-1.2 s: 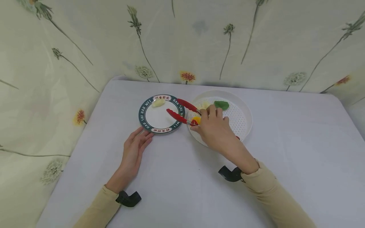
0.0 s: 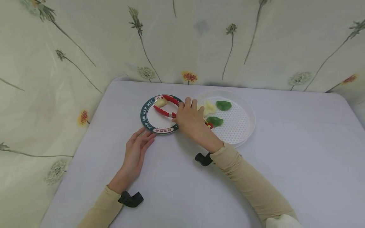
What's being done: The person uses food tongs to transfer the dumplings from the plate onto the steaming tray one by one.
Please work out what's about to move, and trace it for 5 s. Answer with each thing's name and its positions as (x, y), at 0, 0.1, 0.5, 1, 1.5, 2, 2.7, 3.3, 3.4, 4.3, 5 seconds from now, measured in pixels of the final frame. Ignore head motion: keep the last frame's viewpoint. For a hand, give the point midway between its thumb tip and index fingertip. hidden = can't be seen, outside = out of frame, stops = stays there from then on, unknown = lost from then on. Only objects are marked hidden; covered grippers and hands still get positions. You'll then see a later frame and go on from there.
red and steel food tongs: (178, 111) (178, 112) (179, 113) (183, 119) (189, 124) (211, 122) (246, 124) (255, 128) (254, 129) (253, 127) (207, 124)
pale cream dumpling: (161, 103) (161, 103) (162, 103) (166, 110) (169, 115) (189, 109) (222, 109) (233, 115) (232, 116) (228, 118) (228, 118)
right hand: (186, 115) (186, 115) (186, 115) (190, 118) (195, 126) (218, 127) (251, 129) (261, 135) (260, 135) (258, 131) (213, 129)

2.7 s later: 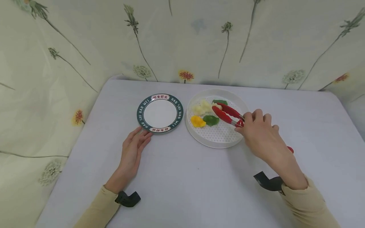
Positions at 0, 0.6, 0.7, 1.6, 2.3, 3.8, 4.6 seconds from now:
red and steel food tongs: (242, 122) (251, 125) (250, 126) (250, 125) (204, 122) (171, 126) (172, 129)
pale cream dumpling: (218, 107) (230, 112) (229, 114) (225, 116) stops
right hand: (247, 127) (257, 132) (256, 132) (254, 128) (210, 127) (177, 126) (176, 129)

